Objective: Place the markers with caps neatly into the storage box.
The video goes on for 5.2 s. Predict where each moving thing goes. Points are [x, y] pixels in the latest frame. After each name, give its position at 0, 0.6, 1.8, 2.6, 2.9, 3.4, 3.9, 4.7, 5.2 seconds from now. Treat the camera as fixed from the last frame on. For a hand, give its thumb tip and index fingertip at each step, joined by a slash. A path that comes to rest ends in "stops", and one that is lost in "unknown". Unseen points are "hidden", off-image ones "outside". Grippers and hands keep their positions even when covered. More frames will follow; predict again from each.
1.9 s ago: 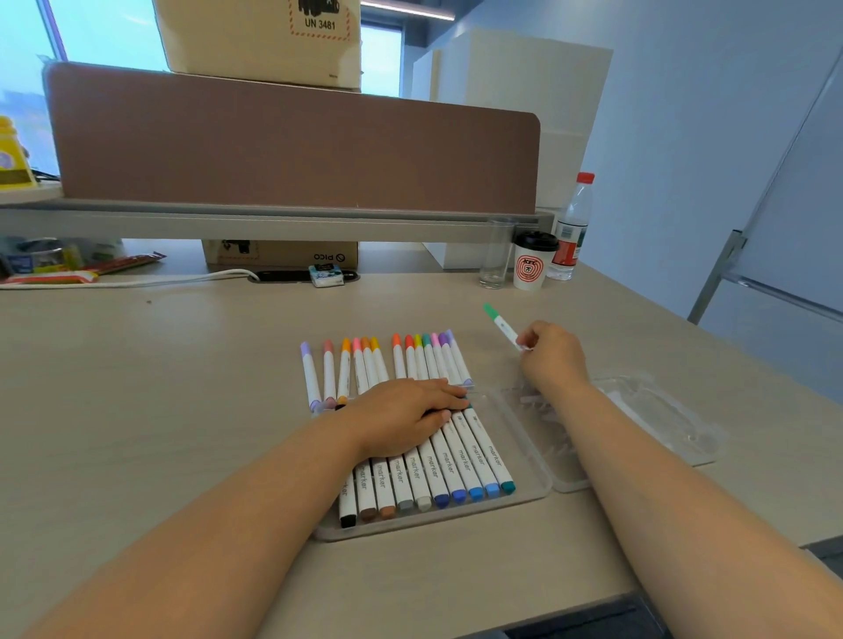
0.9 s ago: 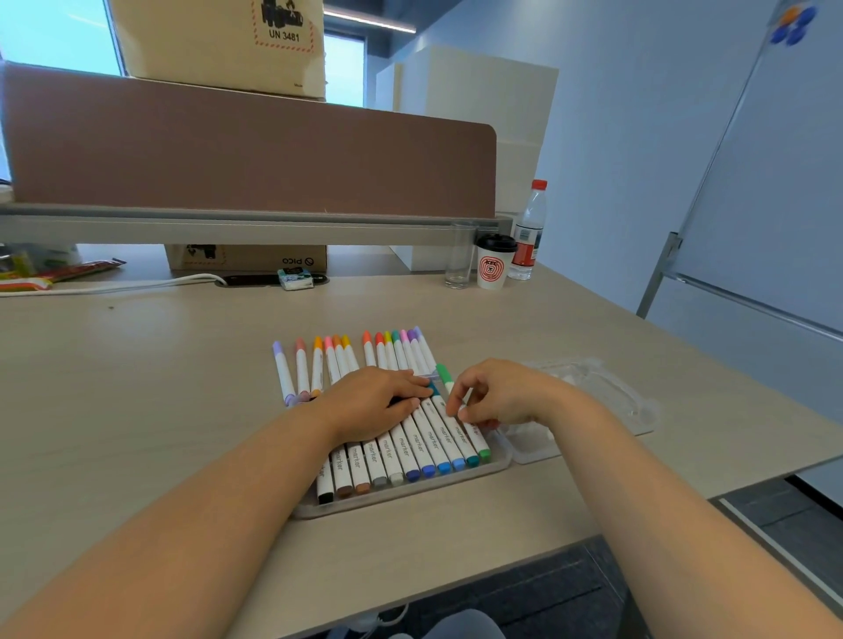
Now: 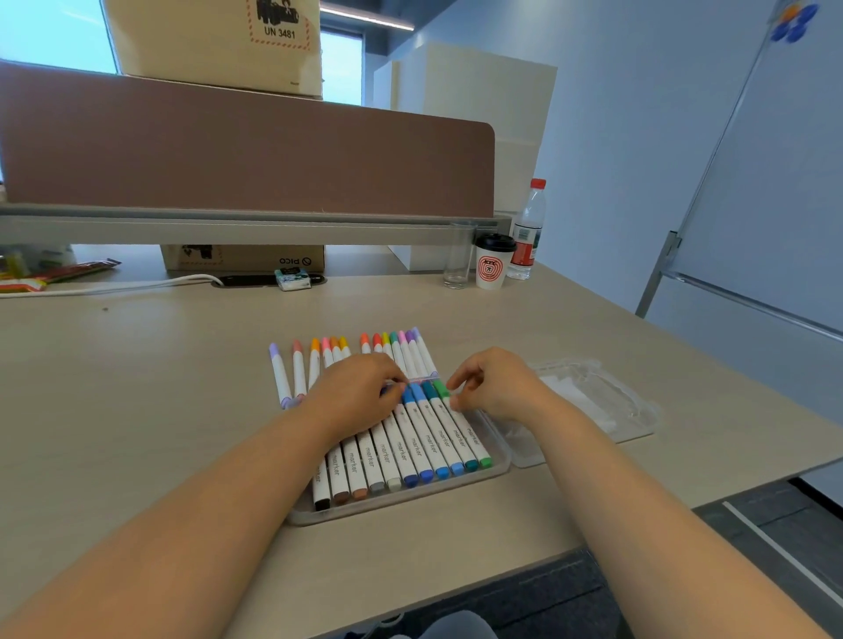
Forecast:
clear plastic storage box: [482, 428] [482, 428] [482, 428] [482, 428] [482, 428] [482, 428] [456, 438] [290, 463] [271, 459]
teal-capped marker: [399, 354] [396, 353] [468, 366] [471, 416] [470, 422] [472, 425] [451, 433] [259, 463] [259, 463]
left hand: [405, 380]/[410, 374] [366, 380]/[394, 369] [441, 430]/[446, 392] [437, 438]/[444, 398] [436, 438]/[444, 398] [434, 439]/[437, 393] [416, 426]/[419, 404] [267, 435]/[273, 411] [288, 392]/[268, 388]
right hand: [448, 401]/[443, 389] [402, 357]/[413, 352] [458, 358]/[456, 379] [461, 398]/[467, 402] [456, 406]/[466, 394] [459, 413]/[482, 416] [443, 419]/[461, 426] [302, 432]/[296, 438] [317, 392]/[307, 393]

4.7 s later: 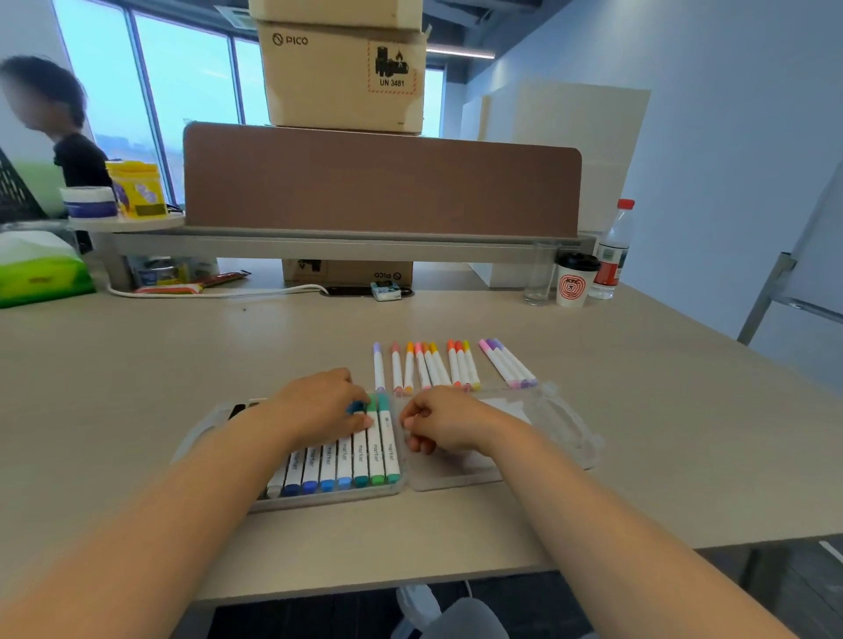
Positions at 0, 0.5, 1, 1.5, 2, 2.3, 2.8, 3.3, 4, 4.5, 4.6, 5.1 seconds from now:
clear plastic storage box: [398, 441] [381, 439] stops
purple-capped marker: [507, 362] [507, 362] [499, 351] [499, 346] [436, 382] [410, 416] [395, 428] stops
lavender-capped marker: [379, 368] [379, 368] [379, 368] [379, 368] [379, 368] [379, 368] [379, 368] [379, 368] [379, 368] [379, 368] [377, 365] [386, 342]
left hand: [379, 417]/[380, 399] [392, 385]/[376, 379] [395, 382]/[389, 386] [390, 384]/[388, 386] [387, 386]/[389, 385] [384, 390]/[381, 388] [383, 389]/[382, 387] [383, 390]/[385, 385] [385, 390]/[387, 381] [383, 392]/[355, 383] [381, 393]/[353, 393] [378, 394]/[351, 401]
right hand: [407, 417]/[401, 423] [418, 386]/[409, 386] [502, 349]/[504, 350] [503, 351]/[506, 338] [437, 379]/[419, 373] [405, 409]/[399, 405] [388, 414]/[394, 402] [387, 424]/[390, 415] [404, 391]/[404, 392] [379, 363]/[376, 361] [375, 373]/[374, 366] [378, 346]/[388, 330]

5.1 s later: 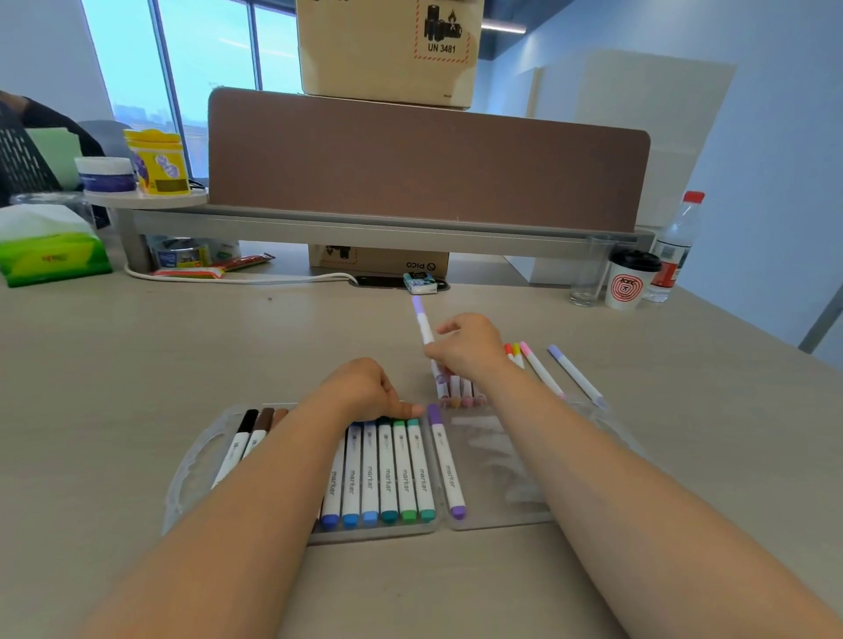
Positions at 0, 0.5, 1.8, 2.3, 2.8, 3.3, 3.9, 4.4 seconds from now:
lavender-capped marker: [429, 345] [480, 418] [462, 460] stops
pale periwinkle-capped marker: [578, 377] [578, 377] [578, 377] [554, 366] [561, 335] [510, 381] [483, 447] [480, 458]
left hand: [425, 409]/[393, 414] [426, 406]/[409, 407] [452, 410]/[429, 405] [452, 412]/[436, 401] stops
right hand: [425, 353]/[435, 333] [473, 414]/[470, 425] [493, 385]/[499, 391] [567, 386]/[558, 367] [572, 351]/[556, 345] [514, 379]/[491, 382] [473, 436]/[451, 409] [465, 451]/[471, 427]

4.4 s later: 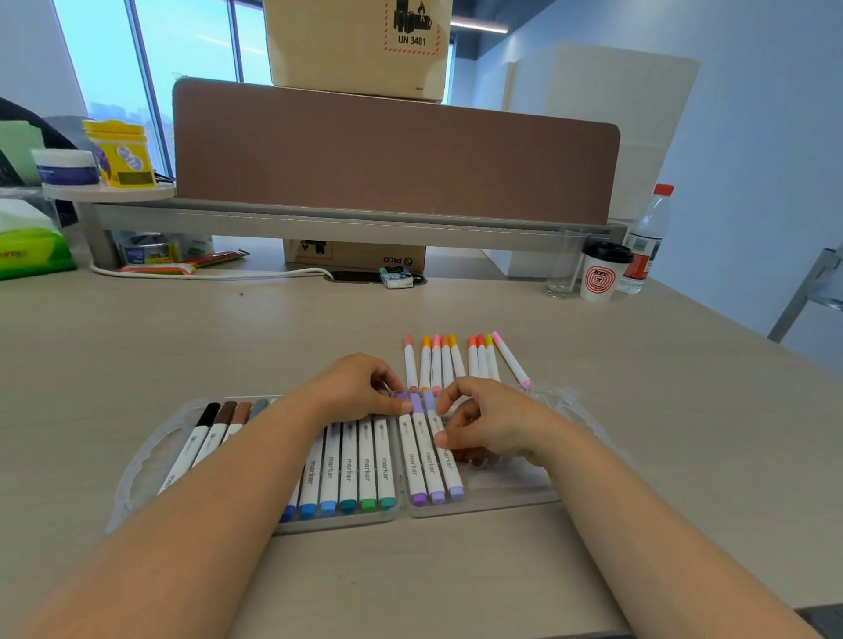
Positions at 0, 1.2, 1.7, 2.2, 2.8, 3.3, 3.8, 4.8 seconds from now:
red-capped marker: [482, 360] [477, 359] [477, 338] [466, 408] [456, 431] [454, 440] stops
right hand: [430, 439]/[435, 415] [482, 362]/[478, 359] [478, 346]/[484, 331] [464, 424]/[455, 417] [430, 439]/[449, 412] [436, 454]/[425, 372] [444, 456]/[430, 394] [451, 471]/[423, 411]

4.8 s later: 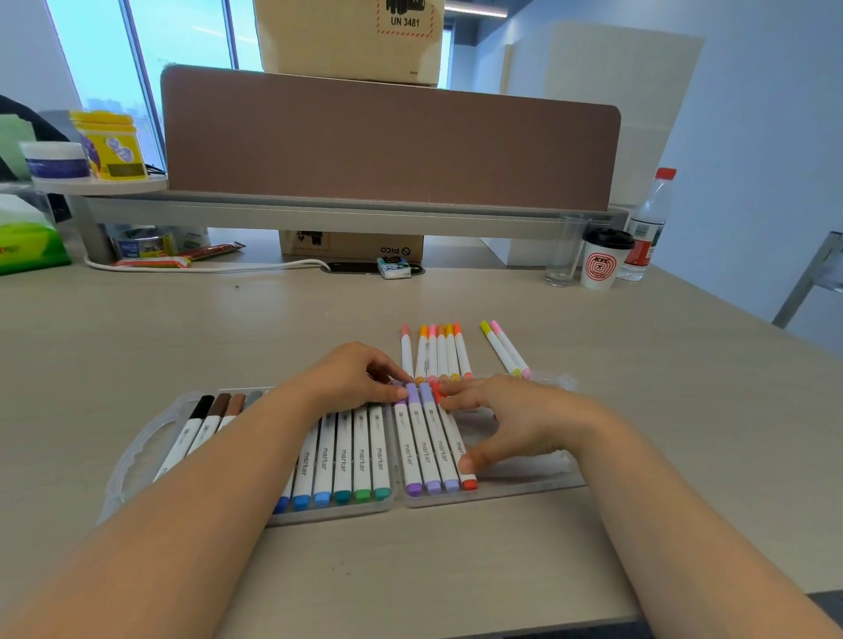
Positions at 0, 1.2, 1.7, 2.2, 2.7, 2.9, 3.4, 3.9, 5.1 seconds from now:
red-orange-capped marker: [462, 352] [466, 350] [481, 343] [470, 399] [468, 428] stops
ochre-capped marker: [443, 352] [443, 352] [443, 352] [443, 352] [443, 352] [443, 352] [443, 352] [443, 352] [463, 328]
right hand: [447, 461]/[419, 401] [475, 354]/[472, 350] [486, 359]/[479, 333] [468, 419]/[454, 370] [458, 430]/[441, 398] [459, 433]/[440, 397] [457, 438]/[442, 393] [460, 413]/[460, 382] [471, 366]/[466, 338]

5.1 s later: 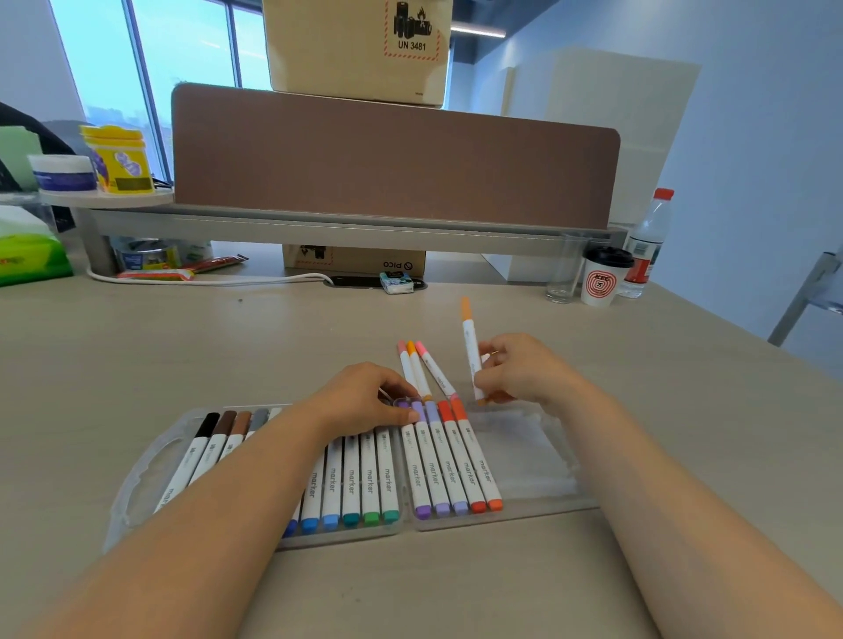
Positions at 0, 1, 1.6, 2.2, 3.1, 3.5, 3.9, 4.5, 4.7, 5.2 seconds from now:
ochre-capped marker: [472, 349] [494, 449] stops
bright pink-capped marker: [436, 370] [436, 370] [436, 370] [436, 370] [451, 355] [500, 368] [518, 401] [527, 394] [536, 394] [554, 387]
amber-yellow-capped marker: [419, 370] [419, 370] [419, 370] [419, 370] [419, 370] [419, 370] [419, 370] [449, 365] [464, 370] [509, 396]
left hand: [420, 409]/[422, 393] [420, 408]/[424, 393] [420, 408]/[425, 392] [421, 408]/[423, 392] [422, 411]/[428, 389] [425, 416]/[431, 402] [450, 414]/[422, 398] [443, 379]/[425, 372] [448, 375]/[432, 373] [505, 410]/[478, 357]
right hand: [477, 385]/[471, 357] [483, 448]/[479, 418] [487, 453]/[468, 412] [484, 455]/[468, 415] [460, 372]/[452, 349] [498, 381]/[489, 352] [498, 414]/[501, 375] [506, 400]/[513, 369] [515, 400]/[521, 373] [535, 395]/[541, 366]

